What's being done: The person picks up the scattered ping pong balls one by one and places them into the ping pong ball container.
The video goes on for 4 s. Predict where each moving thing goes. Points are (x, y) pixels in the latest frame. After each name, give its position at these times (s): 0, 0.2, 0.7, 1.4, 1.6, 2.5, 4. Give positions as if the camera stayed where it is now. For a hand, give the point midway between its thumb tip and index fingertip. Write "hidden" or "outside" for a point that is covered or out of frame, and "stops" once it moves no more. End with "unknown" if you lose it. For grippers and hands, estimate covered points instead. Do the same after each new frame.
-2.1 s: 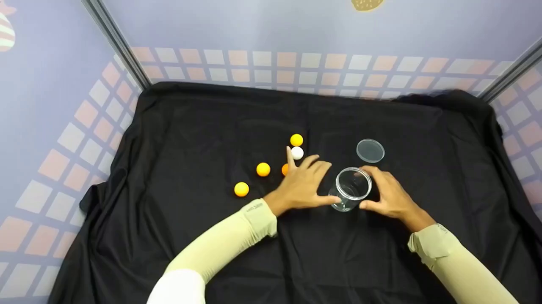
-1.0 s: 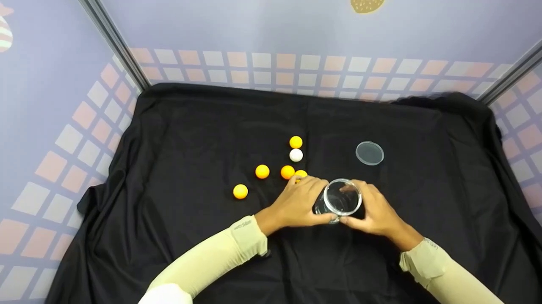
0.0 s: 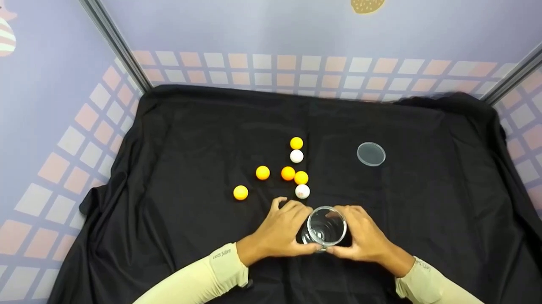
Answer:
left hand: (314, 226) (312, 231) (311, 235) (311, 236) (311, 236) (309, 237) (296, 221)

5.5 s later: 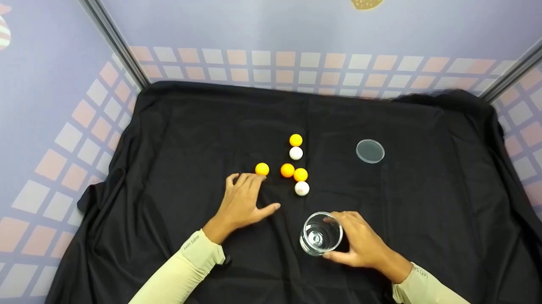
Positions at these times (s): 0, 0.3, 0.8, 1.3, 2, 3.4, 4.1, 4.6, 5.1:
left hand: (269, 188) (261, 181) (249, 174) (240, 175) (240, 178) (240, 183) stops

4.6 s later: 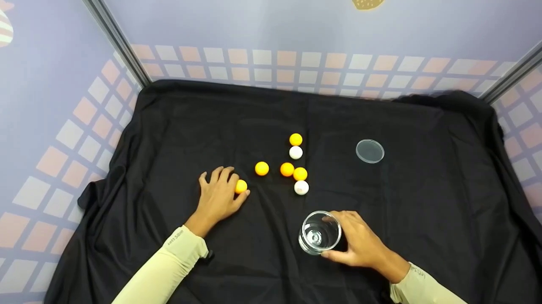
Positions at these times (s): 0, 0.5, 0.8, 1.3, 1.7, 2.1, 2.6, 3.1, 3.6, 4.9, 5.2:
orange ping pong ball: (240, 187) (242, 186) (243, 187) (247, 189) (250, 191) (254, 194) (261, 198) (268, 202) (273, 207) (284, 211) (288, 213)
left hand: (239, 182) (241, 182) (242, 183) (246, 185) (248, 187) (254, 190) (260, 194) (266, 198) (272, 203) (283, 207) (287, 210)

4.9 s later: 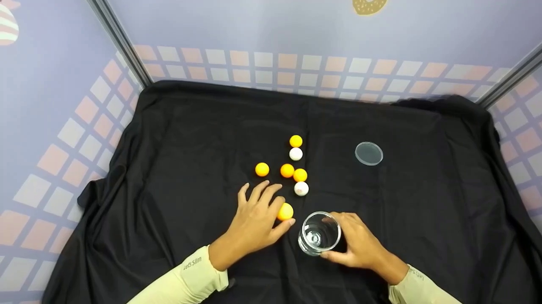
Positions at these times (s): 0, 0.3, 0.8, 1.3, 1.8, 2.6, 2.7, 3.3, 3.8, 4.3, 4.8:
orange ping pong ball: (285, 211) (289, 213) (296, 215) (302, 218) (308, 222) (319, 231) (321, 232) (328, 235) (328, 235) (323, 233) (321, 231)
left hand: (283, 208) (288, 210) (295, 212) (301, 215) (306, 219) (318, 227) (320, 228) (328, 230) (328, 230) (323, 228) (321, 227)

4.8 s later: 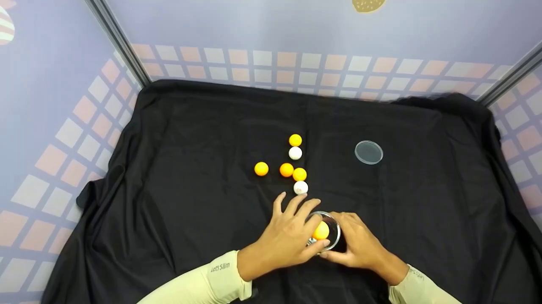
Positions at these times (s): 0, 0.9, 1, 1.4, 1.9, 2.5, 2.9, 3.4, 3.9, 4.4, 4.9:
orange ping pong ball: (320, 231) (321, 230) (321, 230) (321, 231) (309, 241) stops
left hand: (320, 226) (320, 227) (320, 227) (321, 227) (319, 227) (318, 223) (316, 218) (311, 211) (306, 200) (301, 193) (295, 187)

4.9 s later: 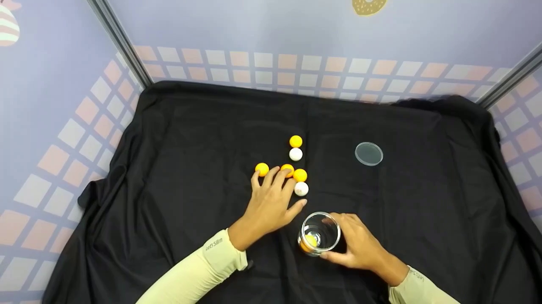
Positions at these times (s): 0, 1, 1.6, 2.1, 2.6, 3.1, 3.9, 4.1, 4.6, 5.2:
left hand: (296, 187) (280, 175) (274, 169) (268, 166) (264, 161) (262, 162) stops

